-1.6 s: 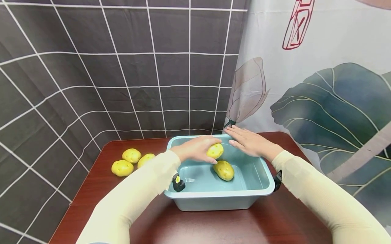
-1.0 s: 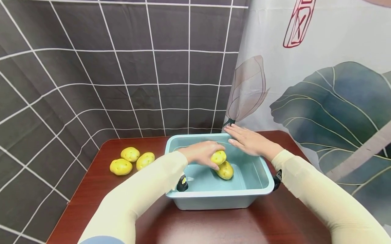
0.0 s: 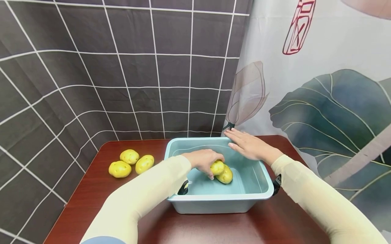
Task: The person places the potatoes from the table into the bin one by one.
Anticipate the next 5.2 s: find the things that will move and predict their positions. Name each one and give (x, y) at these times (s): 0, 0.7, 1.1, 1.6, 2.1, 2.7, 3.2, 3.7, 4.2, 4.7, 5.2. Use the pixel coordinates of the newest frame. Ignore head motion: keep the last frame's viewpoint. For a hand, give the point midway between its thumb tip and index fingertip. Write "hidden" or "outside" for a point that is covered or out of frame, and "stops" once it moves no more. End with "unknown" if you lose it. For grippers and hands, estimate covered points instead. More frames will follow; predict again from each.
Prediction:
yellow potato: (216, 168) (209, 171) (203, 176) stops
left hand: (221, 171) (216, 172) (217, 170) (218, 169) (220, 167) (219, 158) (208, 155) (175, 139) (153, 147) (151, 158) (153, 162)

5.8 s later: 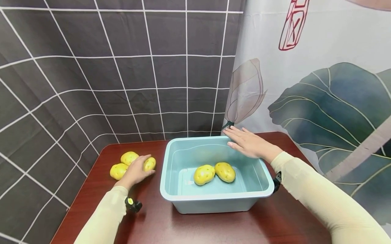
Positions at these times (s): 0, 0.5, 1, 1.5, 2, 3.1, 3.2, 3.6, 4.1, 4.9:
yellow potato: (148, 165) (146, 171) (142, 178) (140, 181) (141, 181) (141, 180) (141, 180) (141, 179) (140, 178) (138, 165)
left hand: (154, 164) (152, 169) (147, 177) (145, 179) (147, 180) (148, 177) (148, 177) (148, 176) (146, 174) (146, 161)

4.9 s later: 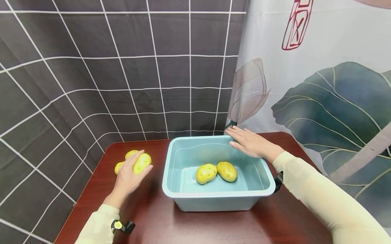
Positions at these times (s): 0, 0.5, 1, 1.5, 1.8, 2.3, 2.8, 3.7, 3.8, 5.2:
yellow potato: (142, 163) (145, 159) (157, 153) (171, 152) (182, 152) (200, 152) (211, 151) (219, 162) (219, 163) (218, 168)
left hand: (149, 160) (154, 154) (166, 150) (181, 151) (192, 152) (211, 153) (221, 153) (228, 165) (228, 165) (225, 172)

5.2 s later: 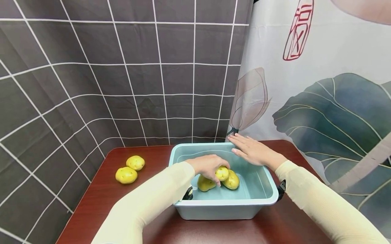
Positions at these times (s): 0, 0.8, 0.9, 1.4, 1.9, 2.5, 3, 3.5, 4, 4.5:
yellow potato: (221, 174) (217, 194) stops
left hand: (227, 178) (227, 176) (227, 176) (228, 174) (227, 167) (214, 154) (188, 144) (156, 143) (136, 157) (128, 166)

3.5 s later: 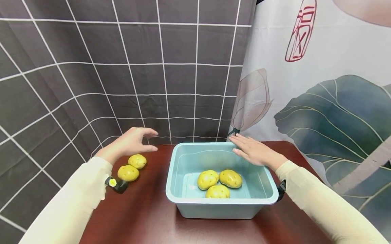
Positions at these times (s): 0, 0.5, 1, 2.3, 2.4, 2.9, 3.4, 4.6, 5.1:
yellow potato: (128, 173) (128, 173) (128, 173) (131, 173) (131, 173) (131, 176) (132, 182) stops
left hand: (158, 142) (138, 155) (130, 164) (134, 175) (134, 174) (133, 178) (134, 183) (140, 183) (138, 183)

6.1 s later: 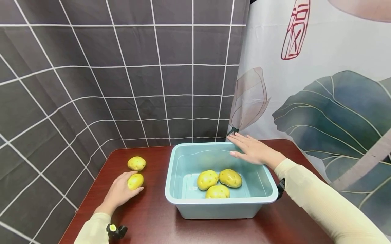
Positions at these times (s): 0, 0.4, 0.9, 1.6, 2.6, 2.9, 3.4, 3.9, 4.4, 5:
yellow potato: (134, 181) (137, 178) (141, 174) (144, 167) (171, 156) (185, 155) (200, 158) (213, 160) (219, 158) (227, 173)
left hand: (141, 181) (144, 178) (148, 173) (152, 167) (179, 157) (192, 157) (207, 160) (219, 162) (225, 161) (232, 177)

